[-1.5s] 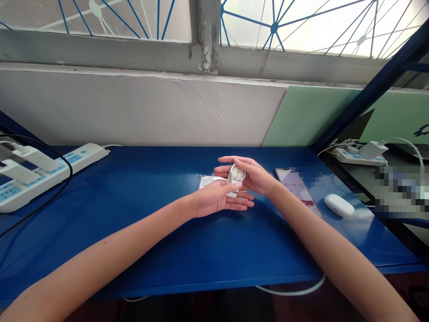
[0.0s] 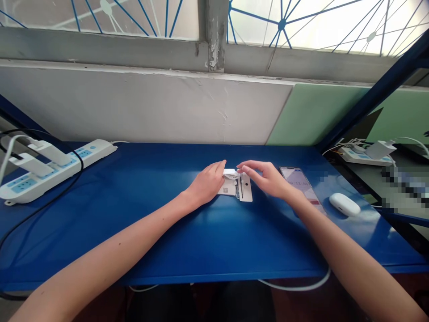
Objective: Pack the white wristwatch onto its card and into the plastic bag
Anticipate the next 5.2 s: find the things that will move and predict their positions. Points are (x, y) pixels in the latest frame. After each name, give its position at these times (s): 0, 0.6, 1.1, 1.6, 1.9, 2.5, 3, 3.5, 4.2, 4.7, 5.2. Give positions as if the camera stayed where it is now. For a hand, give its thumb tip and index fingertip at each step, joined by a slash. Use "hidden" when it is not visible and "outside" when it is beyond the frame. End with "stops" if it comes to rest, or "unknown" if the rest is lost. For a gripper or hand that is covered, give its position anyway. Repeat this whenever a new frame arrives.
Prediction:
white wristwatch: (230, 174) (235, 173) (234, 176) (246, 173) (247, 176) (240, 179) (238, 179) (236, 179) (236, 179) (233, 181) (232, 181)
left hand: (222, 176)/(227, 163) (226, 175)/(234, 161) (236, 189)/(233, 163) (234, 188)/(231, 170) (234, 187)/(229, 170) (234, 191)/(231, 173) unknown
right hand: (243, 167)/(237, 169) (240, 176)/(234, 169) (242, 176)/(238, 170) (254, 171)/(249, 171) (254, 174)/(249, 174) (249, 186)/(241, 179) (248, 184)/(241, 180) (244, 183)/(238, 182) (249, 185)/(242, 184) (241, 184)/(237, 186) (243, 187)/(237, 189)

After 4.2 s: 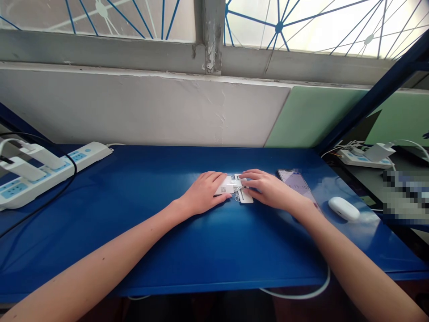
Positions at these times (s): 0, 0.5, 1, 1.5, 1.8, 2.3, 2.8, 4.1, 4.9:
right hand: (246, 190)/(239, 189) (238, 189)/(234, 191) (240, 192)/(233, 194) (243, 184)/(237, 183) (244, 189)/(238, 185) (236, 197)/(229, 182) (232, 207)/(230, 180) (226, 210)/(228, 178) (223, 212)/(229, 178)

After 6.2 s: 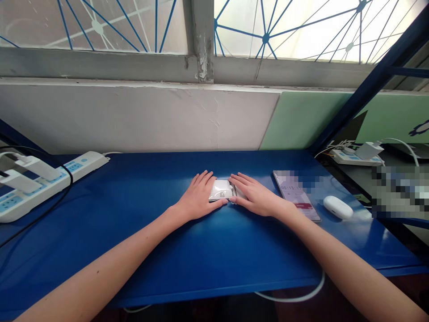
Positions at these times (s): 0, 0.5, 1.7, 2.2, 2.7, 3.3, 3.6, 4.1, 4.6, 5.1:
white wristwatch: hidden hidden (231, 194) (230, 193) (229, 196) (229, 193) (229, 193) (229, 192) (228, 190) (226, 186)
clear plastic bag with white card: (223, 191) (224, 188) (229, 197) (230, 196) (228, 195) (228, 193) (228, 193) (228, 192) (227, 192) (229, 188)
left hand: (227, 202)/(217, 179) (226, 196)/(219, 178) (210, 193)/(217, 183) (230, 205)/(232, 181) (225, 214)/(223, 179) (226, 212)/(222, 178) (225, 211)/(220, 177) (226, 211)/(220, 177) (221, 201)/(221, 178) (219, 192)/(217, 177)
right hand: (231, 200)/(228, 180) (243, 186)/(232, 171) (242, 179)/(236, 181) (239, 185)/(233, 175) (236, 217)/(232, 177) (234, 213)/(232, 178) (234, 212)/(232, 177) (234, 212)/(233, 177) (236, 197)/(238, 186) (237, 195)/(232, 177)

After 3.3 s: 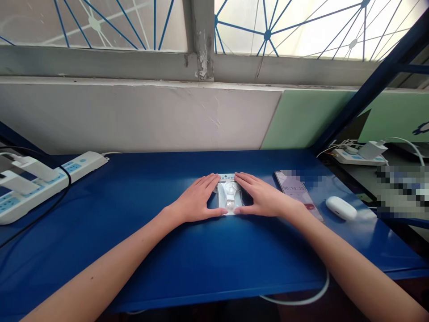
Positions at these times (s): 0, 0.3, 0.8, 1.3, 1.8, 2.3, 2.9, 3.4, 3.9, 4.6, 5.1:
left hand: (227, 213)/(223, 178) (226, 212)/(221, 177) (227, 212)/(221, 178) (222, 202)/(222, 178) (220, 193)/(218, 177) (220, 204)/(218, 177) stops
right hand: (236, 215)/(234, 178) (236, 213)/(233, 178) (235, 213)/(234, 177) (237, 198)/(239, 186) (238, 195)/(233, 177) (243, 204)/(239, 174) (246, 210)/(243, 175) (242, 203)/(238, 175) (241, 206)/(235, 175) (241, 206)/(238, 168) (240, 206)/(236, 176)

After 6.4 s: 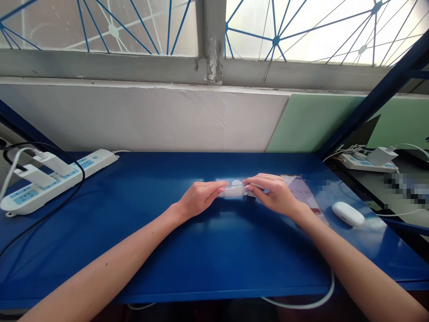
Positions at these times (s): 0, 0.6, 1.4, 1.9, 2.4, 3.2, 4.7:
left hand: (221, 191)/(230, 186) (230, 208)/(236, 186) (230, 204)/(231, 181) (229, 203)/(228, 181) (229, 202)/(228, 181) (225, 206)/(227, 181) unknown
right hand: (248, 188)/(241, 186) (246, 183)/(242, 177) (242, 210)/(239, 180) (246, 212)/(243, 177) (246, 213)/(243, 178) (248, 212)/(247, 172) (249, 213)/(244, 178)

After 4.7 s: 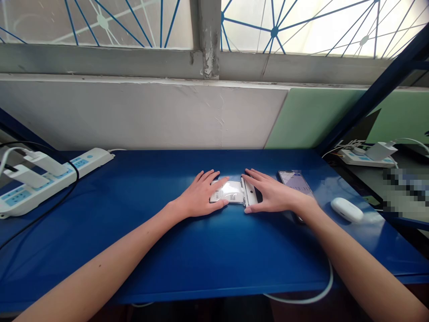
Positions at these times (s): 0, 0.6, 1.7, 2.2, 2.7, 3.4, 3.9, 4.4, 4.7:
right hand: (247, 211)/(242, 175) (240, 199)/(235, 180) (243, 192)/(237, 185) (246, 192)/(234, 180) (245, 191)/(236, 188) (242, 192)/(237, 182) (242, 192)/(235, 188) (239, 194)/(235, 187) (238, 196)/(235, 188)

